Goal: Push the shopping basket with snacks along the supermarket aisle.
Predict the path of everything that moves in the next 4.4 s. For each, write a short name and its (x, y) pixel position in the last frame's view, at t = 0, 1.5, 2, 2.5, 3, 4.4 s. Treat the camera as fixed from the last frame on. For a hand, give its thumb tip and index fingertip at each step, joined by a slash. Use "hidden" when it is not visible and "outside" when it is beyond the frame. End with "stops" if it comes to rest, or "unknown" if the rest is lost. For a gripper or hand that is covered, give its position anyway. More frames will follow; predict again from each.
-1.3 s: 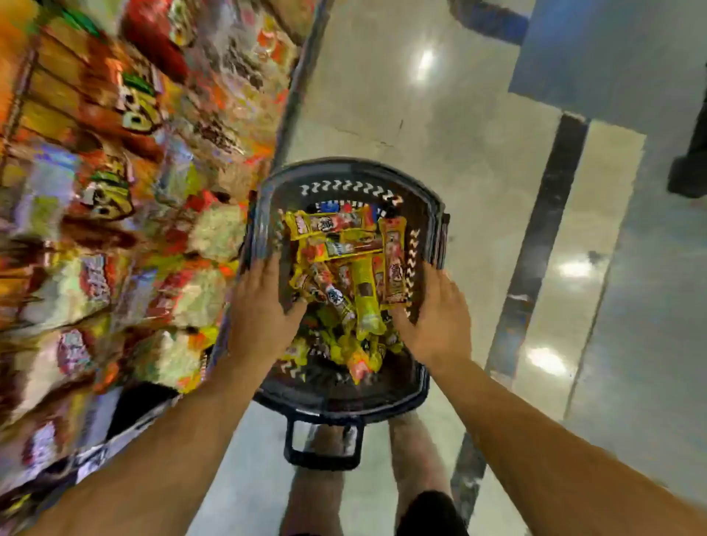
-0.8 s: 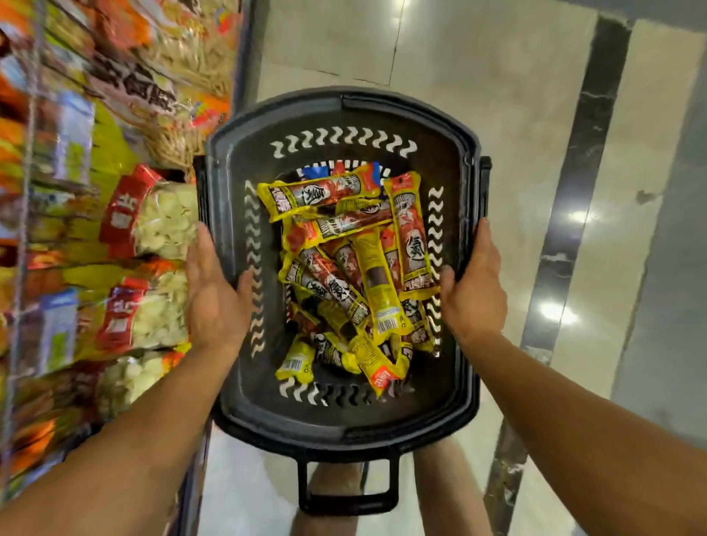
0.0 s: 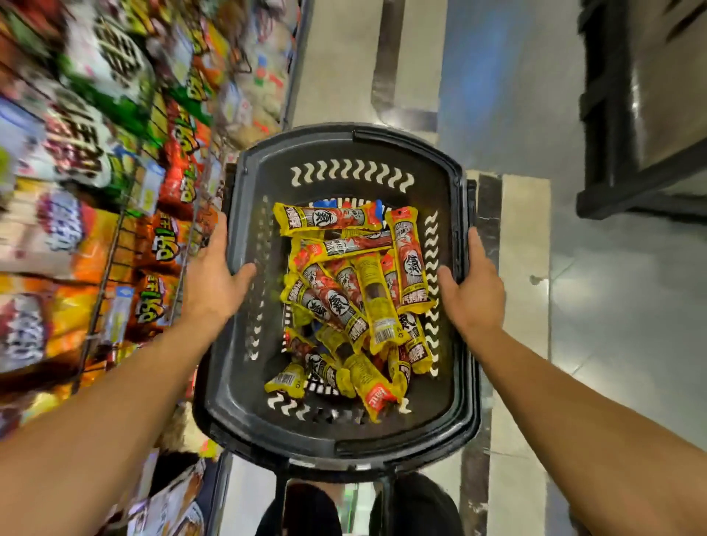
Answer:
black shopping basket: (344, 298) outside outside outside outside outside
left hand: (254, 263)/(214, 210) outside outside outside outside outside
right hand: (443, 264)/(476, 226) outside outside outside outside outside

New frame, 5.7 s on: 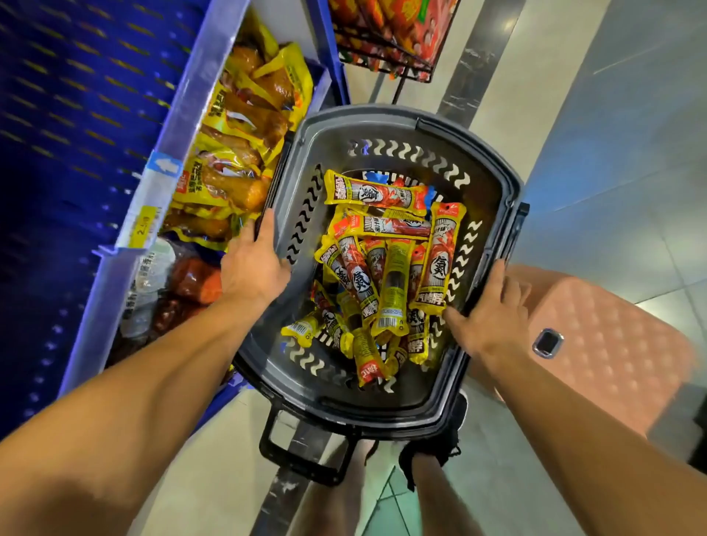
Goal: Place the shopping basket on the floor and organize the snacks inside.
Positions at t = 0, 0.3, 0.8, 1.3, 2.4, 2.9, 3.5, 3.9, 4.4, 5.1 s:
yellow sausage snack pack: (394, 287) (394, 287) (394, 287) (394, 287) (394, 283) (385, 311) (404, 307) (377, 313) (363, 307) (345, 320)
yellow sausage snack pack: (440, 257) (440, 257) (440, 257) (440, 257) (440, 257) (440, 257) (440, 257) (440, 257) (431, 267) (385, 266)
left hand: (284, 260)/(266, 210) (397, 307)/(362, 247) outside outside (395, 306)/(369, 304) (389, 352)/(362, 346) (411, 353)/(413, 343) (411, 343)/(406, 329) (393, 332)/(392, 328) (379, 340)/(372, 334)
right hand: (447, 305)/(502, 257) (504, 341)/(534, 271) outside outside/(491, 383) (427, 264)/(379, 244) (407, 266)/(367, 257) (383, 255)/(371, 252) (373, 270)/(337, 238) (440, 246)/(421, 235) (400, 244)/(373, 236)

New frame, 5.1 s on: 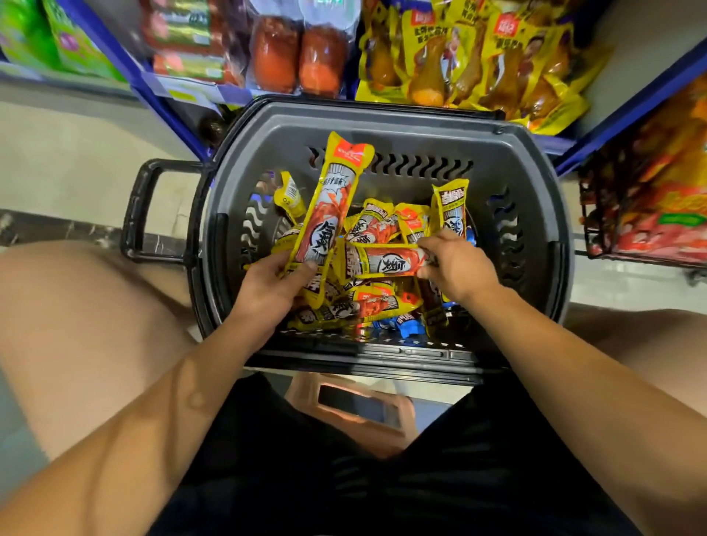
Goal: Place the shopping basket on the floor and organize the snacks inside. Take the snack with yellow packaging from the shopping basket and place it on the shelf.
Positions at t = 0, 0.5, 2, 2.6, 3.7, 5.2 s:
yellow sausage snack pack: (327, 216) (322, 214) outside outside outside outside
yellow sausage snack pack: (389, 262) (377, 264) outside outside outside outside
left hand: (313, 260)/(317, 252) (311, 257)/(315, 253) outside outside outside outside
right hand: (419, 270)/(419, 241) (378, 257)/(407, 260) outside outside outside outside

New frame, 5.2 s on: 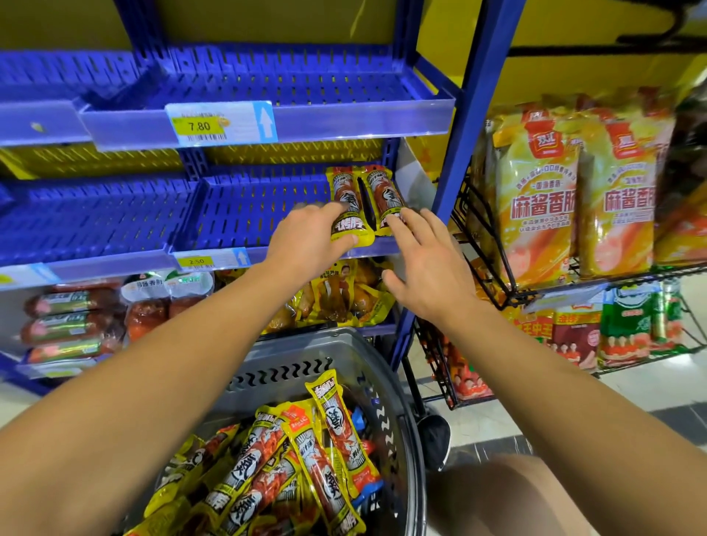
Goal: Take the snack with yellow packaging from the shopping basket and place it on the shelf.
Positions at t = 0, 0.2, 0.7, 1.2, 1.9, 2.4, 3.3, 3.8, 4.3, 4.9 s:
yellow sausage snack pack: (245, 462) (245, 462) (245, 462) (245, 462) (246, 450) (207, 432) (254, 244) (292, 213) (300, 206) (309, 201)
yellow sausage snack pack: (317, 466) (317, 466) (317, 466) (317, 466) (311, 455) (297, 425) (372, 277) (393, 245) (400, 237) (408, 236)
left hand: (357, 235)/(344, 201) (354, 239)/(341, 200) (259, 428)/(250, 377) (223, 500)/(222, 457) (233, 480)/(226, 466) (195, 488)/(187, 461) (251, 294)/(242, 266) (305, 235)/(278, 217) (316, 236)/(307, 210) (329, 229)/(319, 207)
right hand: (385, 267)/(394, 213) (383, 272)/(395, 216) (286, 457)/(290, 387) (288, 495)/(297, 435) (310, 495)/(324, 480) (288, 454)/(304, 428) (367, 323)/(380, 285) (388, 284)/(402, 252) (395, 268)/(410, 241) (401, 269)/(417, 242)

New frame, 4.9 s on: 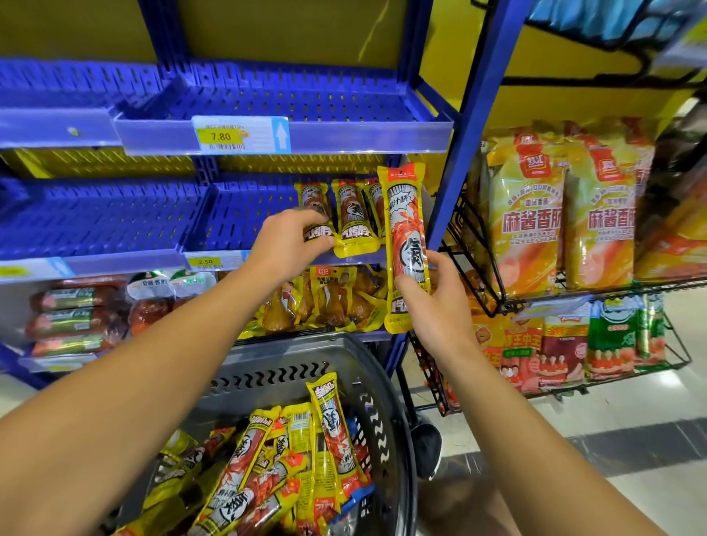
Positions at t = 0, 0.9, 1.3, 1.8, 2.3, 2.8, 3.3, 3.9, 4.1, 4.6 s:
yellow sausage snack pack: (407, 245) (313, 262) (255, 236) (264, 224) (266, 219) (277, 214) (279, 224) stops
left hand: (333, 236)/(324, 216) (300, 265)/(296, 227) (260, 239)/(245, 206) (270, 212)/(255, 212) (270, 250)/(260, 216) (281, 240)/(274, 208) (246, 333)/(242, 294) (205, 507)/(201, 469) (200, 525)/(199, 483) (208, 520)/(206, 488)
right hand: (400, 275)/(415, 251) (308, 310)/(320, 262) (307, 277)/(324, 234) (334, 259)/(352, 222) (328, 258)/(345, 220) (329, 262)/(344, 223) (285, 372)/(299, 311) (273, 488)/(293, 451) (271, 486)/(288, 487) (274, 431)/(268, 419)

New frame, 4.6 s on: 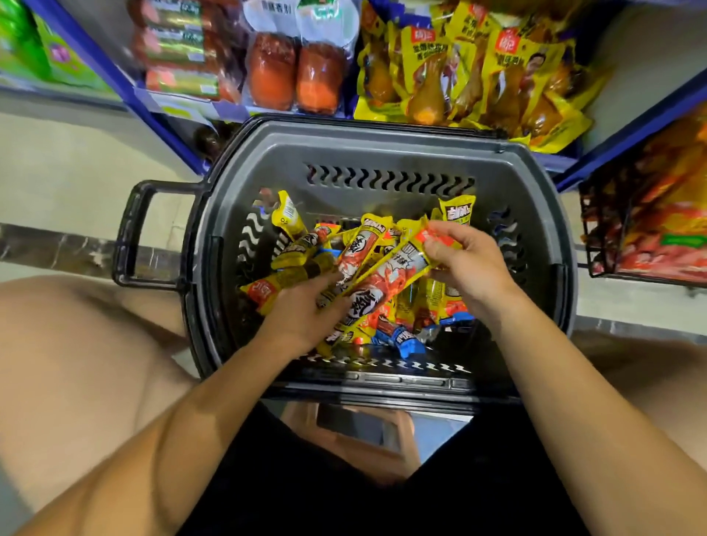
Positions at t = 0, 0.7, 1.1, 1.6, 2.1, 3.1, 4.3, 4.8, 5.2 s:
yellow sausage snack pack: (379, 285) (310, 223) (312, 219) (333, 209) (396, 63) outside outside stops
yellow sausage snack pack: (369, 300) (364, 281) (359, 285) (402, 254) (570, 149) outside outside outside outside
left hand: (347, 300)/(340, 272) (296, 258)/(295, 250) (298, 254)/(297, 248) (322, 262)/(319, 245) (379, 200)/(376, 135) outside outside outside outside
right hand: (424, 239)/(422, 225) (348, 277)/(362, 297) (345, 283)/(361, 285) (403, 242)/(413, 211) (486, 214)/(543, 136) outside outside outside outside

